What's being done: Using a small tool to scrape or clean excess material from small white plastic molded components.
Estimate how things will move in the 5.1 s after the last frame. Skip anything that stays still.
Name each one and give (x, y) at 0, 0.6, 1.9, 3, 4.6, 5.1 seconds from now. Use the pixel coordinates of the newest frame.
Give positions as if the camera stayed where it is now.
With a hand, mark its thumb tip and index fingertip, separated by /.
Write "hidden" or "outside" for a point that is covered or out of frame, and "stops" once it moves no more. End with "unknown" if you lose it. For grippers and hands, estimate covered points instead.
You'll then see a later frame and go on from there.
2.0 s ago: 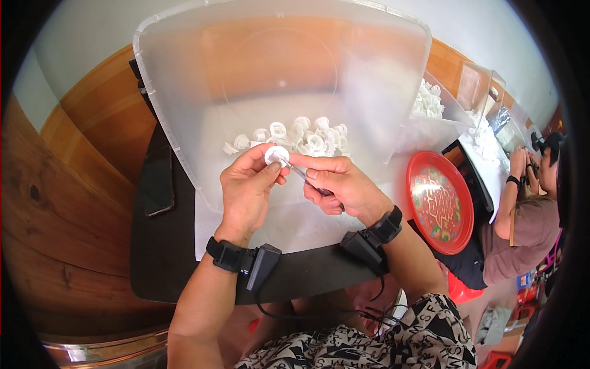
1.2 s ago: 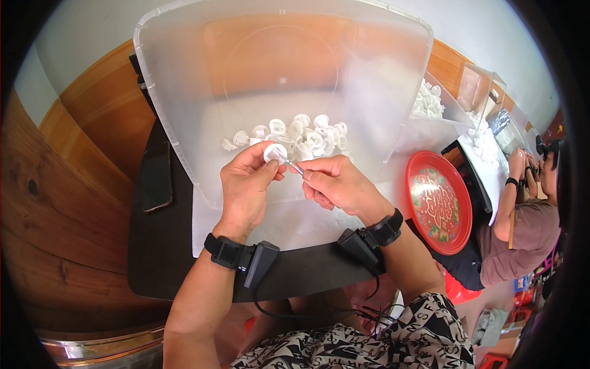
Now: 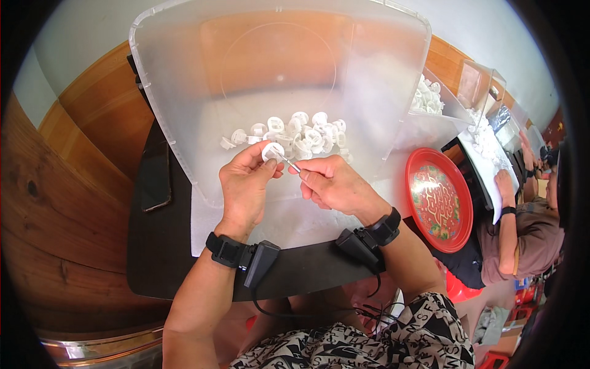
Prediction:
left hand: (274, 160)/(272, 142) (277, 169)/(280, 151) (277, 166)/(277, 146) (278, 160)/(274, 142) (279, 169)/(281, 149) (279, 167)/(280, 148)
right hand: (302, 175)/(289, 175) (305, 182)/(300, 189) (306, 180)/(290, 172) (298, 178)/(284, 169) (321, 185)/(306, 161) (325, 184)/(304, 160)

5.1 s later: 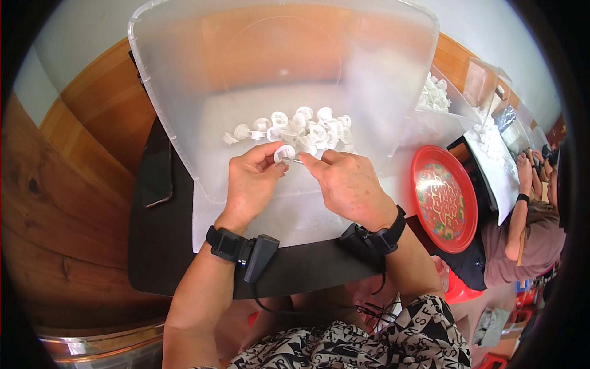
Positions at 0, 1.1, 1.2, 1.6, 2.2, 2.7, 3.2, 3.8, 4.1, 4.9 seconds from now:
small purple-handled scraping tool: (300, 161) (305, 158) (301, 158) (297, 163) (295, 164) (320, 151) (313, 157) (297, 153) (290, 156) (291, 158)
round white plastic component: (284, 154) (284, 155) (280, 155) (282, 154) (284, 158) (280, 151) (291, 155) (268, 143) (269, 146) (276, 151)
left hand: (283, 162)/(284, 143) (283, 164)/(286, 145) (279, 163)/(282, 144) (278, 163)/(284, 142) (281, 166)/(284, 148) (280, 158)/(282, 140) (288, 163)/(290, 140) (269, 152)/(266, 132) (269, 154)/(266, 134) (275, 157)/(277, 139)
right hand: (329, 180)/(309, 156) (322, 171)/(310, 155) (320, 171)/(307, 152) (323, 179)/(305, 156) (319, 186)/(309, 160) (311, 160)/(314, 156) (303, 164)/(305, 160) (311, 167)/(297, 148) (307, 172)/(294, 150) (312, 184)/(299, 156)

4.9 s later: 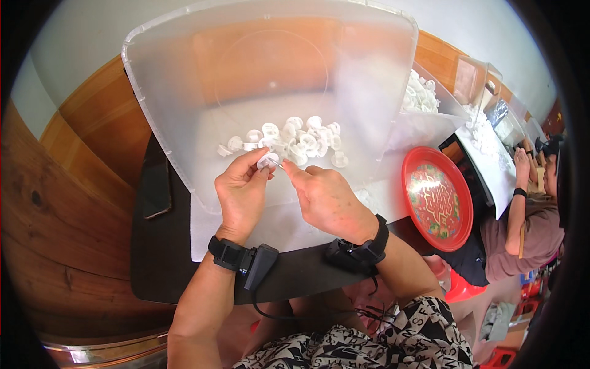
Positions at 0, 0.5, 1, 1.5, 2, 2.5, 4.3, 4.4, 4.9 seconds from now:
small purple-handled scraping tool: (282, 167) (300, 171) (319, 159) (483, 99) (294, 144) (301, 146) (301, 165) (302, 164) (305, 162)
left hand: (267, 167)/(268, 149) (264, 165)/(266, 148) (275, 176)/(262, 137) (268, 167)/(259, 151) (270, 170)/(261, 154) (272, 162)/(277, 154) (273, 172)/(273, 152) stops
right hand: (304, 191)/(290, 165) (297, 178)/(298, 178) (311, 166)/(323, 158) (460, 85)/(460, 85) (297, 160)/(302, 147) (285, 157)/(293, 158) (291, 168)/(294, 162) (292, 168)/(296, 164) (292, 168)/(300, 167)

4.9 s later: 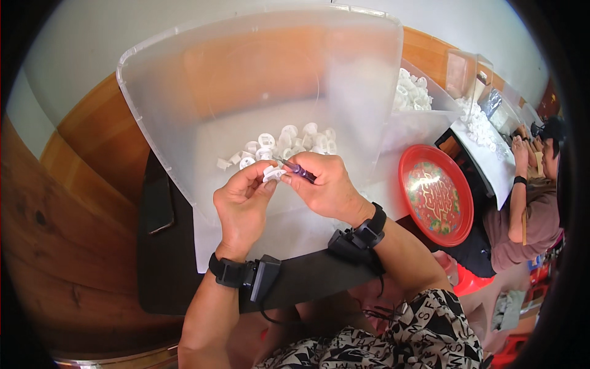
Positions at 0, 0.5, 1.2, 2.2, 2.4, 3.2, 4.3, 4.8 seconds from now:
small purple-handled scraping tool: (300, 171) (296, 168) (282, 177) (288, 185) (284, 179) stops
round white plastic component: (274, 173) (272, 174) (253, 165) (254, 168) (257, 168) (258, 168) (263, 170) (264, 172)
left hand: (274, 182)/(273, 164) (269, 179)/(270, 160) (252, 170)/(250, 151) (253, 172)/(252, 155) (256, 172)/(256, 156) (259, 174)/(257, 157) (263, 176)/(261, 158) (263, 179)/(263, 160)
right hand: (287, 177)/(295, 176) (285, 178)/(292, 177) (286, 185)/(269, 161) (287, 178)/(268, 168) (287, 179)/(271, 171) (289, 182)/(277, 171) (286, 178)/(276, 185) (290, 178)/(278, 187)

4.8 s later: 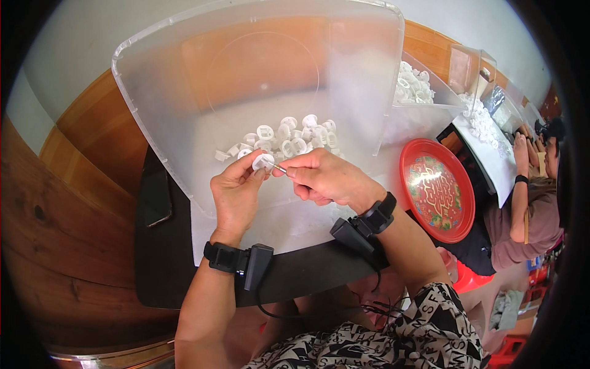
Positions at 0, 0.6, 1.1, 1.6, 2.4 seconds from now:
right hand: (289, 169)/(277, 178) (292, 176)/(287, 176) (285, 173)/(275, 177) (283, 174)/(273, 179) (303, 188)/(300, 181)

